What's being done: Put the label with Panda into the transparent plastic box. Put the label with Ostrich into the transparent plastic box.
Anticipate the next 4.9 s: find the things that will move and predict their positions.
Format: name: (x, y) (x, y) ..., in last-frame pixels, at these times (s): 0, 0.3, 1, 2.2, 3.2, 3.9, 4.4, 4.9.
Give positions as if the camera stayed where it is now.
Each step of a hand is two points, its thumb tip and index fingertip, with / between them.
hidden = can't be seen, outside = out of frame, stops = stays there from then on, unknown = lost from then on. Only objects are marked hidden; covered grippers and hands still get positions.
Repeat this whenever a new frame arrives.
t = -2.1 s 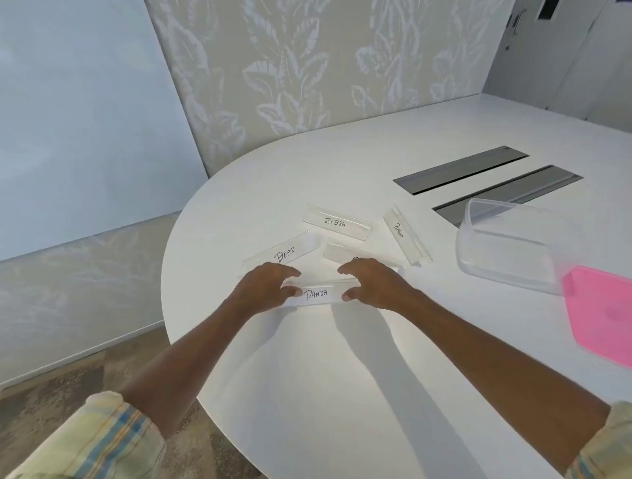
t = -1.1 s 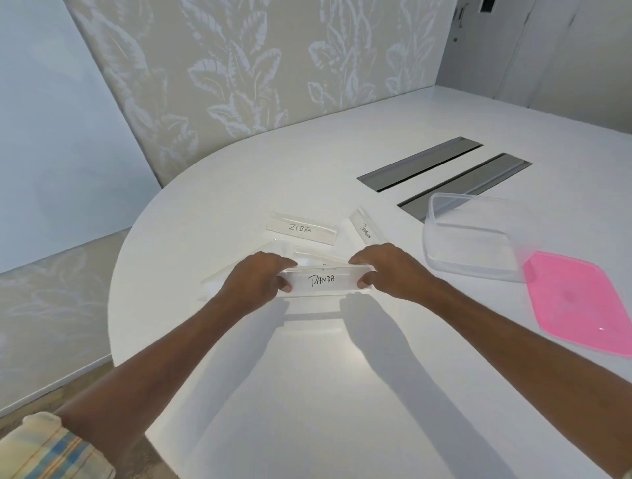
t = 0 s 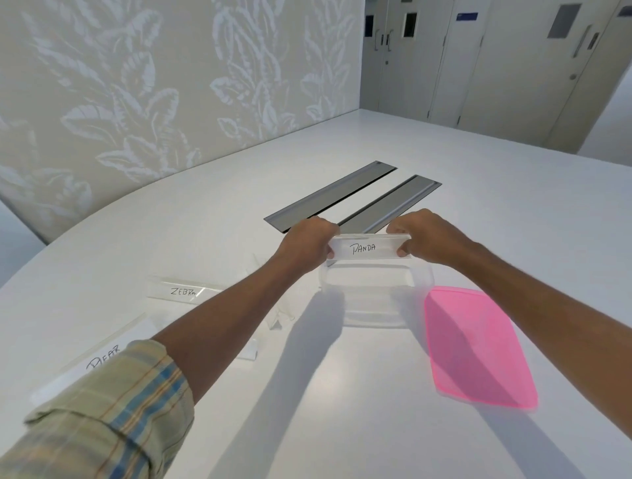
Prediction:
Panda label: (367, 247) (374, 254) (371, 271) stops
Ostrich label: (235, 347) (235, 347) (235, 347) (235, 347) (213, 340) (257, 300) (333, 259) (371, 254)
left hand: (323, 252)/(330, 242) (333, 259)/(342, 245) (337, 274)/(345, 261) (199, 308)/(206, 288) (144, 336)/(172, 323) (179, 298)/(210, 288) (271, 258)/(286, 249) (327, 253)/(331, 238)
right hand: (407, 254)/(396, 239) (414, 260)/(405, 248) (412, 274)/(407, 263) (258, 309)/(262, 289) (247, 353)/(250, 341) (302, 312)/(295, 288) (383, 270)/(371, 251) (419, 264)/(406, 248)

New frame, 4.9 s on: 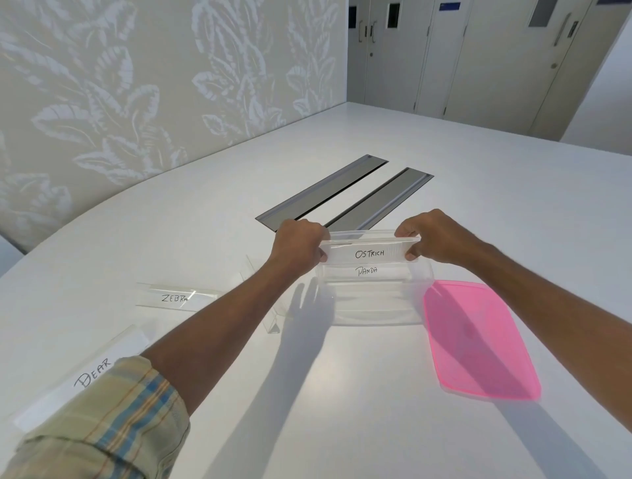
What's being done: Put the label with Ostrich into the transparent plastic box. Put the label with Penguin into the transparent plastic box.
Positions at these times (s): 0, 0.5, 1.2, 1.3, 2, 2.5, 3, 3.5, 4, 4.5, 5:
Ostrich label: (368, 252) (370, 263) (367, 269) stops
Penguin label: (267, 299) (267, 299) (267, 299) (267, 299) (267, 299) (267, 299) (263, 295) (264, 296) (273, 284) (316, 256) (368, 241)
left hand: (323, 253)/(326, 236) (324, 258)/(326, 254) (322, 260)/(329, 255) (336, 256)/(336, 251) (242, 244)/(256, 236) (235, 277)/(257, 259) (238, 281)/(258, 263) (233, 278)/(255, 265) (239, 275)/(250, 256) (278, 259)/(280, 241) (326, 245)/(330, 232)
right hand: (417, 259)/(403, 243) (406, 270)/(396, 251) (403, 274)/(394, 257) (398, 270)/(391, 250) (306, 273)/(311, 257) (261, 327)/(284, 310) (266, 321)/(284, 311) (273, 321)/(286, 316) (293, 306)/(304, 302) (359, 264)/(354, 244) (417, 243)/(401, 227)

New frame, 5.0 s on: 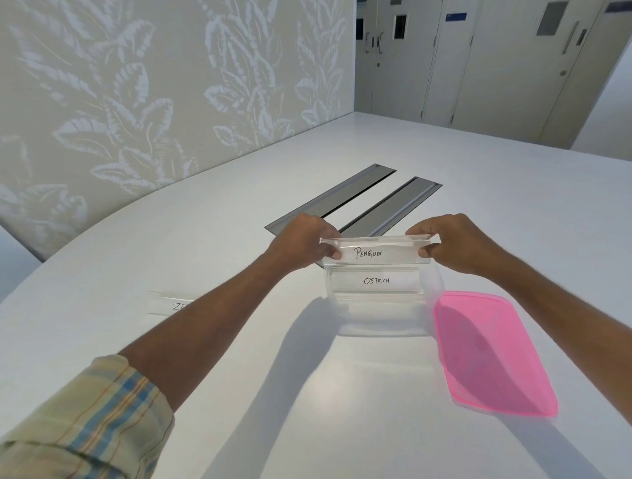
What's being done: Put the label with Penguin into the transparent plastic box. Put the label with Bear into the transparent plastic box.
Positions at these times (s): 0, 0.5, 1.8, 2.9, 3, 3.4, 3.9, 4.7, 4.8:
Penguin label: (377, 252) (381, 264) (375, 278) stops
Bear label: (103, 383) (103, 383) (103, 383) (103, 383) (103, 383) (101, 383) (100, 385) (173, 320) (193, 313)
left hand: (336, 256)/(339, 242) (344, 267)/(346, 257) (320, 254)/(324, 251) (54, 383)/(43, 354) (47, 403)/(33, 367) (53, 427)/(43, 391) (35, 438)/(48, 402) (102, 350)/(128, 328) (117, 344)/(143, 325)
right hand: (427, 253)/(411, 238) (426, 257)/(411, 248) (377, 253)/(374, 246) (149, 335)/(143, 320) (142, 344)/(133, 325) (138, 359)/(120, 341) (142, 351)/(128, 349) (232, 302)/(213, 296) (248, 297)/(228, 292)

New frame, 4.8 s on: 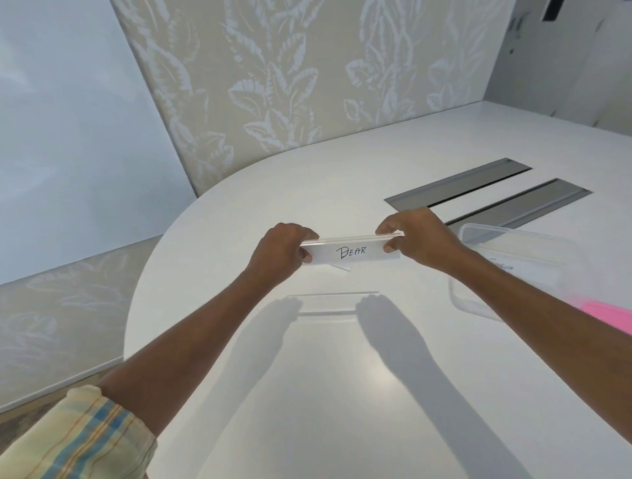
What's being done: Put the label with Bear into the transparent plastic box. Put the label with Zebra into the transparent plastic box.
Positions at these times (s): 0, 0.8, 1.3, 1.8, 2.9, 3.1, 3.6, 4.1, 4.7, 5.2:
Bear label: (351, 250) (529, 241) (536, 247) (519, 258) (512, 265) stops
Zebra label: (332, 267) (332, 267) (332, 267) (332, 267) (332, 267) (332, 267) (332, 267) (321, 250) (321, 251) (334, 245)
left hand: (294, 258)/(312, 249) (459, 234)/(480, 232) (477, 236)/(492, 232) (472, 251)/(483, 240) (466, 229)/(466, 222) (432, 224)/(434, 216) (324, 224)/(330, 214) (288, 237)/(301, 223) (283, 240)/(299, 234) (286, 229)/(309, 228)
right hand: (397, 249)/(382, 240) (585, 253)/(574, 235) (589, 261)/(577, 247) (567, 270)/(559, 256) (537, 244)/(536, 232) (501, 233)/(499, 224) (388, 230)/(390, 221) (343, 255)/(348, 239) (351, 263)/(350, 257) (371, 255)/(362, 245)

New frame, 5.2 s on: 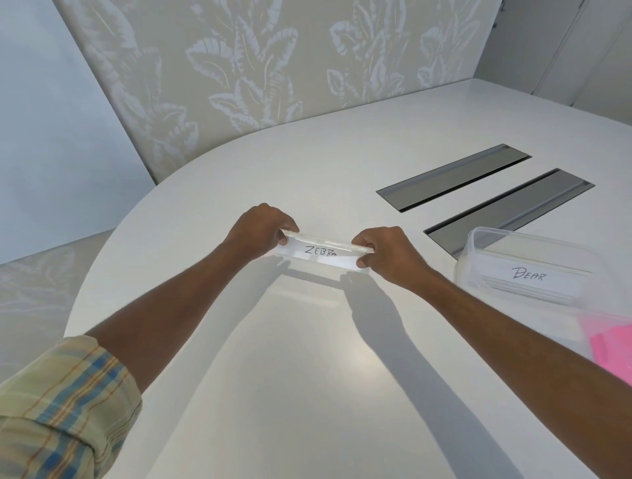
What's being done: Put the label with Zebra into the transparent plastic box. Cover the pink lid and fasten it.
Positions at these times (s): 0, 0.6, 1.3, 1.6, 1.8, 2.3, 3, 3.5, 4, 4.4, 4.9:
Zebra label: (322, 252) (429, 239) (556, 249) (547, 257) (537, 265) (529, 271) stops
pink plastic lid: (612, 346) (612, 346) (612, 346) (612, 346) (612, 346) (612, 346) (612, 346) outside outside outside outside
left hand: (263, 235)/(292, 232) (356, 214)/(389, 214) (486, 229)/(508, 231) (485, 237)/(500, 238) (486, 246)/(495, 244) (482, 255)/(490, 250) (623, 290)/(625, 281) outside outside outside outside
right hand: (367, 266)/(357, 254) (483, 260)/(475, 239) (624, 272)/(608, 243) (613, 280)/(597, 257) (599, 287)/(585, 263) (590, 292)/(575, 272) outside outside outside outside outside

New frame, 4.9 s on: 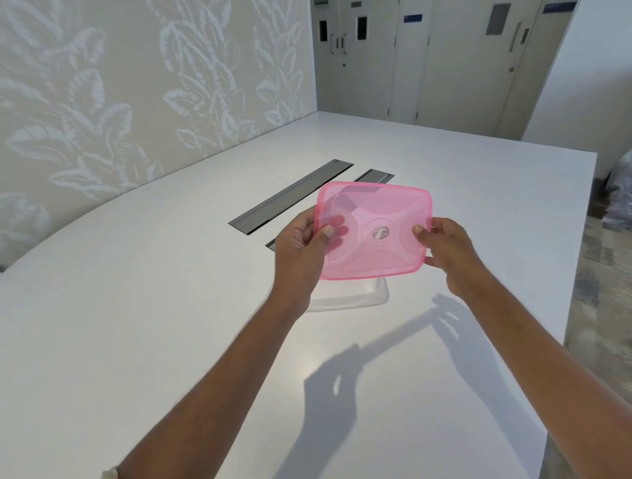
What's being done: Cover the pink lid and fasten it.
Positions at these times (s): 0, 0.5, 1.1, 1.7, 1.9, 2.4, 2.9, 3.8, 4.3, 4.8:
pink plastic lid: (374, 231) (334, 234) (326, 248) stops
left hand: (328, 232)/(333, 212) (281, 225)/(277, 216) (277, 246)/(274, 240) (279, 244)/(281, 239) (278, 247)/(283, 238) (286, 221)/(284, 234) (287, 223)/(285, 237) (286, 223)/(283, 236) (294, 225)/(286, 222) (305, 242)/(291, 229)
right hand: (416, 227)/(418, 223) (381, 225)/(384, 222) (367, 236)/(375, 230) (370, 238)/(376, 234) (370, 239)/(376, 234) (371, 236)/(375, 234) (365, 228)/(366, 222) (360, 215)/(364, 229) (345, 213)/(356, 217) (337, 236)/(356, 222)

